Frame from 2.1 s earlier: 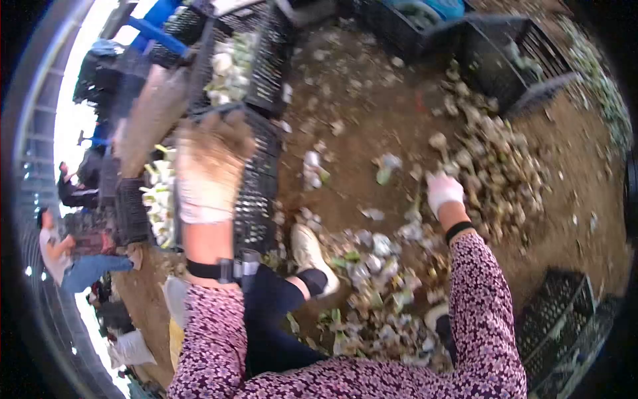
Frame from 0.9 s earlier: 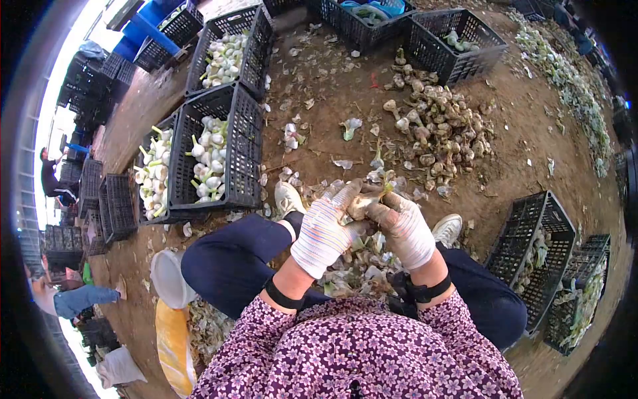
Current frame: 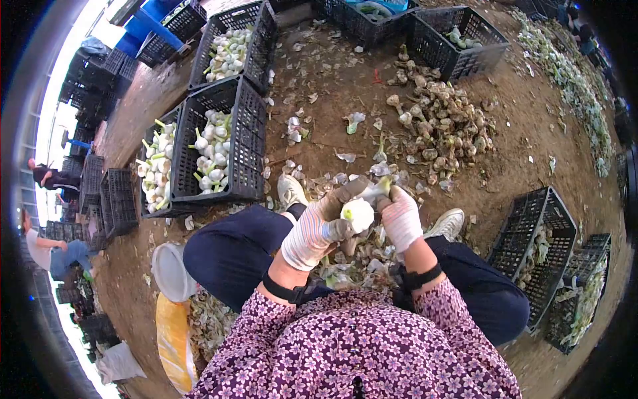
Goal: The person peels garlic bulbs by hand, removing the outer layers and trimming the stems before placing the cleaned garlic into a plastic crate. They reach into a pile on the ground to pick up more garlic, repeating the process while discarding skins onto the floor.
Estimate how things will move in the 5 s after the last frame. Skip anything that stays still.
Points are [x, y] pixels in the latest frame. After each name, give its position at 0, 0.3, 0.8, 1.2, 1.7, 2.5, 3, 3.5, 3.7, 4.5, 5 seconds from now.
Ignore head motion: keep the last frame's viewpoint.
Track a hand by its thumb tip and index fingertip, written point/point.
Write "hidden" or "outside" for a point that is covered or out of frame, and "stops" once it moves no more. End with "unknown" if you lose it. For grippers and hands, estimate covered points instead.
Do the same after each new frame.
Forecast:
garlic bulb: [358, 214] [362, 206] [368, 209] [367, 201] [375, 192] [376, 193] [374, 193] [307, 122] [240, 28] hidden hidden
garlic bulb: hidden hidden hidden hidden hidden hidden hidden hidden hidden [353, 180] [361, 226]
left hand: [353, 225]/[364, 187] [371, 232]/[365, 184] [354, 209]/[354, 197] [346, 189]/[351, 187] [371, 199]/[366, 186] [366, 195]/[368, 185] [372, 196]/[364, 165] [294, 111]/[303, 107] [231, 53]/[242, 50] [370, 202]/[351, 158] [374, 244]/[368, 196]
right hand: [375, 199]/[375, 192] [374, 216]/[370, 199] [375, 218]/[371, 192] [366, 218]/[368, 188] [372, 212]/[378, 175] [375, 211]/[371, 181] [372, 211]/[367, 184] [429, 173]/[436, 163] [447, 169]/[451, 159] [379, 179]/[369, 168] [377, 230]/[362, 218]

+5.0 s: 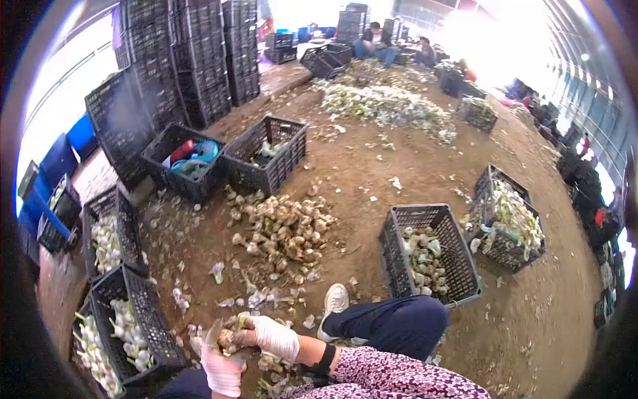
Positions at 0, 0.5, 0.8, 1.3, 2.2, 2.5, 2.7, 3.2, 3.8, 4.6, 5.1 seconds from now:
left hand: [250, 349]/[222, 322] [240, 352]/[217, 328] [225, 348]/[221, 338] [226, 352]/[217, 335] [228, 356]/[220, 345] [221, 353]/[217, 350] [211, 352]/[216, 349] [212, 352]/[215, 348] [167, 347]/[177, 341] [229, 355]/[231, 355] [214, 340]/[221, 341]
right hand: [232, 338]/[226, 336] [232, 346]/[227, 343] [233, 342]/[229, 337] [237, 341]/[228, 334] [239, 350]/[221, 330] [241, 351]/[222, 330] [235, 351]/[220, 325] [238, 352]/[221, 330] [234, 357]/[220, 335] [221, 349]/[211, 336] [250, 298]/[251, 294]

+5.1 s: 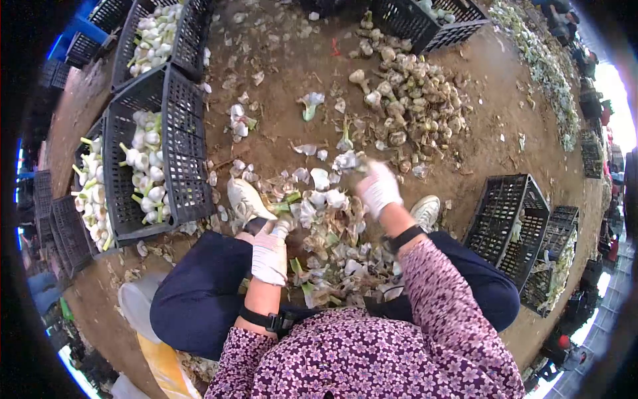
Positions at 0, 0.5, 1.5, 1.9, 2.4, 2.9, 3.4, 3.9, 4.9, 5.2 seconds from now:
garlic bulb: hidden [388, 167] [327, 301] [336, 318] [334, 323] [323, 309] [323, 312] [329, 324] [337, 273] [332, 264]
left hand: [282, 217]/[290, 220] [302, 215]/[304, 209] [337, 306]/[322, 281] [330, 337]/[326, 299] [336, 339]/[316, 294] [323, 328]/[318, 303] [335, 324]/[324, 289] [335, 348]/[319, 288] [283, 267]/[285, 261] [320, 275]/[314, 263]
right hand: [359, 172]/[361, 166] [382, 165]/[379, 164] [346, 312]/[332, 302] [359, 309]/[339, 299] [353, 320]/[336, 312] [346, 287]/[344, 284] [358, 306]/[345, 305] [347, 236]/[346, 226] [344, 297]/[324, 248] [339, 280]/[327, 240]

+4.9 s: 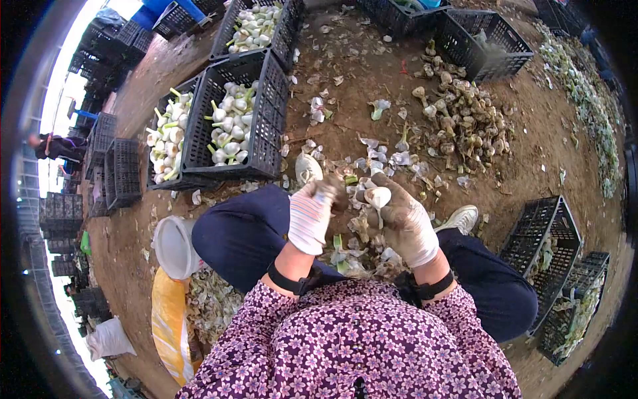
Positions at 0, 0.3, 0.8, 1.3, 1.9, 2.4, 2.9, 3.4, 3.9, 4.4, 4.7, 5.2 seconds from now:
garlic bulb: [379, 197] [376, 198] [374, 190] [379, 203] [372, 199] [375, 202] [378, 203] [392, 198] [377, 171] hidden hidden hidden
garlic bulb: hidden hidden hidden hidden hidden hidden hidden hidden hidden hidden [414, 138] [384, 156]
left hand: [338, 185]/[340, 185] [364, 204]/[362, 193] [378, 203]/[371, 172] [380, 204]/[378, 191] [374, 204]/[375, 193] [381, 216]/[381, 189] [374, 213]/[381, 187] [393, 208]/[404, 183] [376, 176]/[375, 161] [295, 38]/[302, 44] [371, 135]/[372, 138] [399, 172]/[388, 144]
right hand: [381, 213]/[373, 179] [379, 212]/[376, 182] [376, 207]/[377, 178] [376, 221]/[380, 186] [379, 215]/[380, 193] [394, 200]/[386, 197] [388, 208]/[385, 194] [396, 203]/[398, 192] [403, 205]/[406, 196] [433, 139]/[432, 135] [415, 148]/[412, 132] [419, 171]/[410, 154]

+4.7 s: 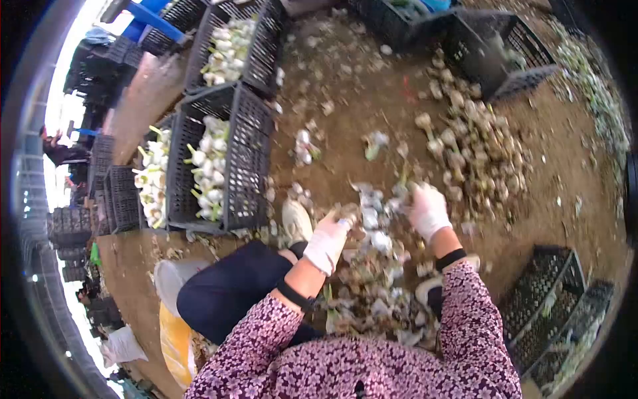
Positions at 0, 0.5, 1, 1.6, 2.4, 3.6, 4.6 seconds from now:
garlic bulb: [411, 195] [345, 291] [349, 348] [338, 366] [337, 354] [350, 329] [369, 320]
left hand: [352, 211]/[356, 208] [359, 314]/[354, 271] [360, 364]/[355, 332] [354, 378]/[346, 342] [354, 354]/[344, 327] [358, 349]/[360, 306] [357, 330]/[361, 315]
right hand: [411, 208]/[410, 188] [389, 305]/[386, 270] [365, 368]/[361, 324] [365, 396]/[357, 351] [360, 383]/[345, 350] [374, 340]/[374, 328] [377, 334]/[373, 315]

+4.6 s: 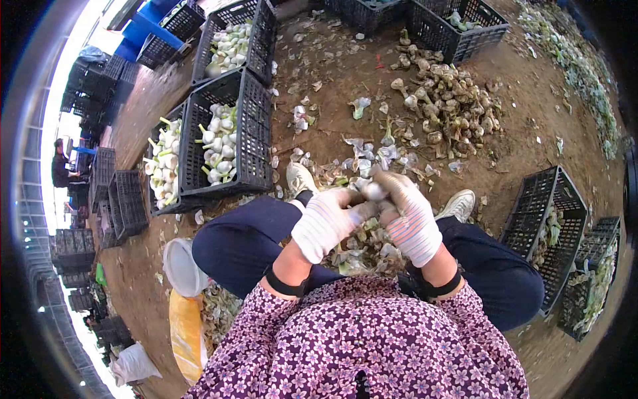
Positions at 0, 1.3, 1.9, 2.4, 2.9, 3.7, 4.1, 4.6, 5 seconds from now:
garlic bulb: hidden hidden hidden hidden hidden [394, 141] [372, 162] [372, 185] [366, 183]
left hand: [367, 203]/[368, 196] [320, 172]/[323, 166] [343, 185]/[347, 184] [360, 181]/[364, 178] [352, 156]/[361, 160] [373, 155]/[364, 140] [377, 177]/[368, 148] [389, 210]/[375, 165] [372, 186]/[366, 163]
right hand: [386, 206]/[376, 175] [381, 203]/[373, 171] [376, 209]/[369, 179] [376, 212]/[364, 190] [368, 186]/[371, 162] [401, 140]/[394, 135] [379, 156]/[375, 151] [391, 190]/[379, 178] [387, 193]/[386, 175]

